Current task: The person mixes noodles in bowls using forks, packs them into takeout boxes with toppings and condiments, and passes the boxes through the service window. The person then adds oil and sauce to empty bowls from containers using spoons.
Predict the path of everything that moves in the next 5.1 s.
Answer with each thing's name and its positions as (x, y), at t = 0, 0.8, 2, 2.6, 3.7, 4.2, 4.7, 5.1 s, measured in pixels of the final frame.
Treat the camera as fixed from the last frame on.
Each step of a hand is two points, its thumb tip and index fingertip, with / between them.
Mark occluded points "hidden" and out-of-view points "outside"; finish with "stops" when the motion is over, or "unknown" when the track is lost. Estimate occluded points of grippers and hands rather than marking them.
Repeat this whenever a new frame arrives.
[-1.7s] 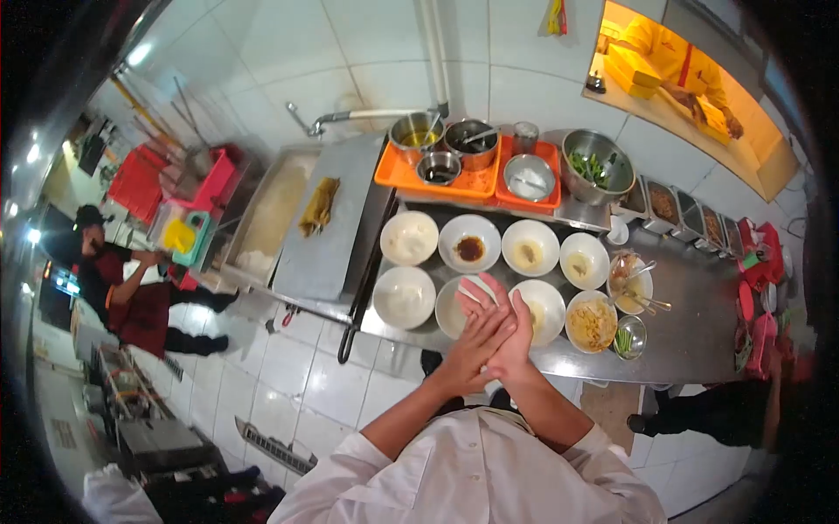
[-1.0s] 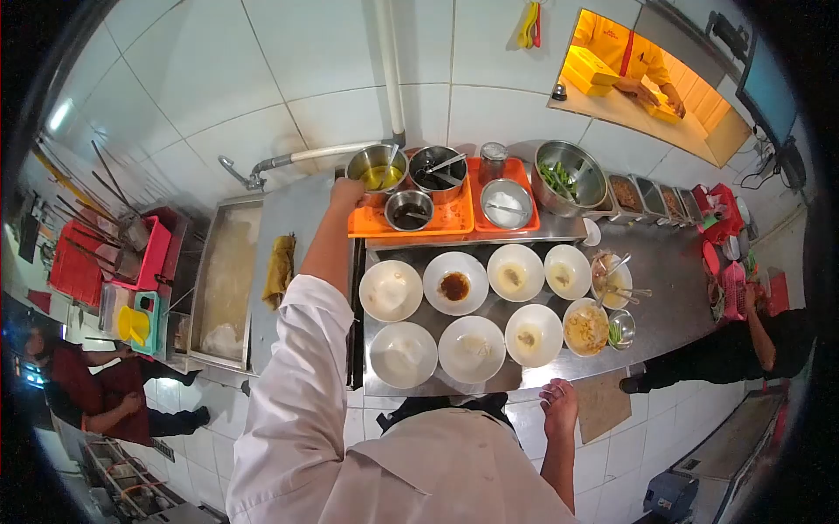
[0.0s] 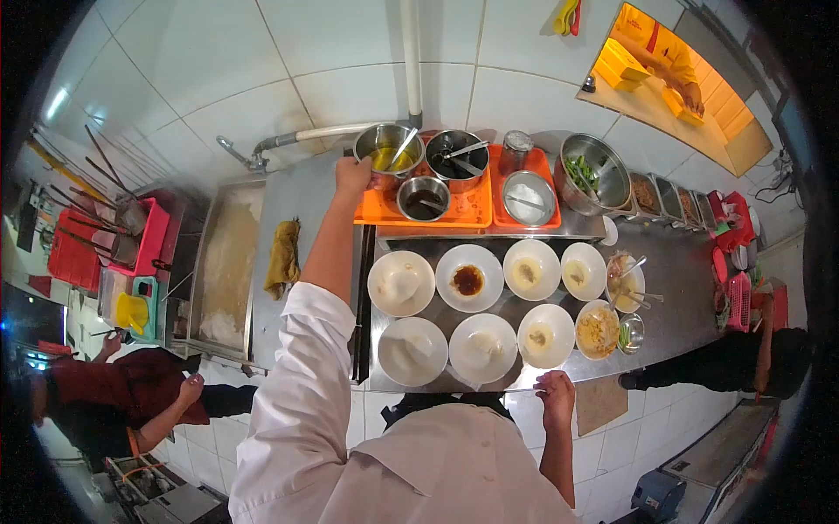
steel pot of yellow oil: (388, 152) (381, 146) (495, 378) (473, 398) (443, 402) (405, 402) (374, 411) (389, 382)
small steel oil ladle: (404, 145) (404, 145) (503, 340) (506, 335) (461, 360) (445, 341) (427, 344) (417, 340)
left hand: (370, 157)/(373, 167) (362, 157)/(362, 160) (476, 394)/(481, 393) (457, 412)/(460, 408) (428, 417)/(433, 411) (395, 417)/(400, 411) (368, 429)/(371, 421) (380, 400)/(385, 395)
right hand: (554, 374)/(548, 377) (554, 356)/(548, 360) (525, 351)/(536, 351) (550, 336)/(557, 345) (491, 376)/(490, 373) (475, 339)/(481, 346) (446, 353)/(447, 351) (445, 348)/(443, 345)

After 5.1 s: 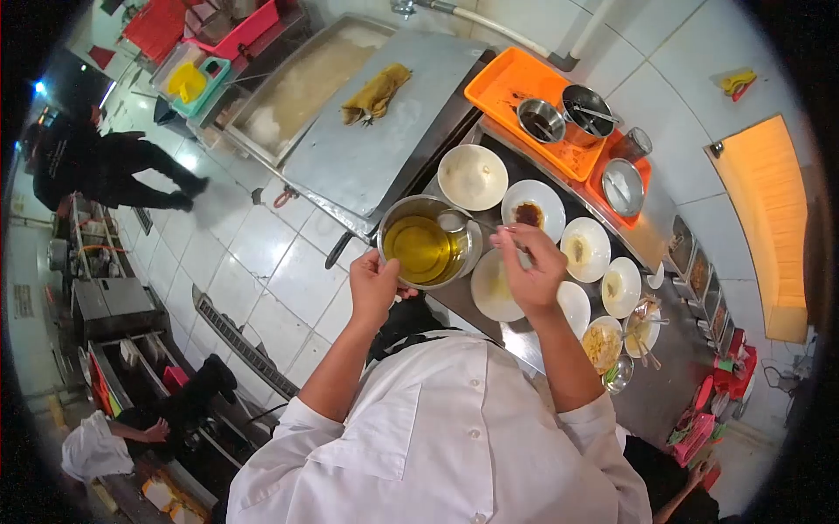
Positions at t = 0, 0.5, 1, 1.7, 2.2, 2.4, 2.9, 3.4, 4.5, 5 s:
steel pot of yellow oil: (425, 241) (449, 219) (433, 205) (471, 141) (531, 56) (539, 58) (535, 68) stops
small steel oil ladle: (472, 224) (485, 207) (490, 168) (484, 147) (548, 76) stops
steel pot of dark sauce: (586, 114) (586, 114) (586, 114) (586, 114) (586, 114) (588, 112) (613, 98) (558, 165) (492, 247) (476, 246)
flat-handled steel measuring spoon: (589, 123) (589, 123) (589, 123) (589, 123) (589, 123) (589, 123) (589, 123) (589, 123) (517, 244) (506, 256)
left hand: (396, 260)/(405, 258) (420, 229)/(426, 232) (404, 217)/(412, 217) (439, 143)/(444, 148) (507, 52)/(508, 56) (518, 54)/(517, 57) (516, 63)/(516, 68) (531, 165)/(525, 146) (465, 266)/(450, 225) (452, 264)/(436, 229)
right hand: (508, 236)/(509, 232) (527, 201)/(527, 208) (516, 176)/(515, 182) (517, 138)/(524, 150) (589, 127)/(576, 135) (587, 128)/(576, 129) (618, 123)/(605, 123) (576, 202)/(560, 206) (546, 247)/(549, 243) (544, 245)/(540, 248)

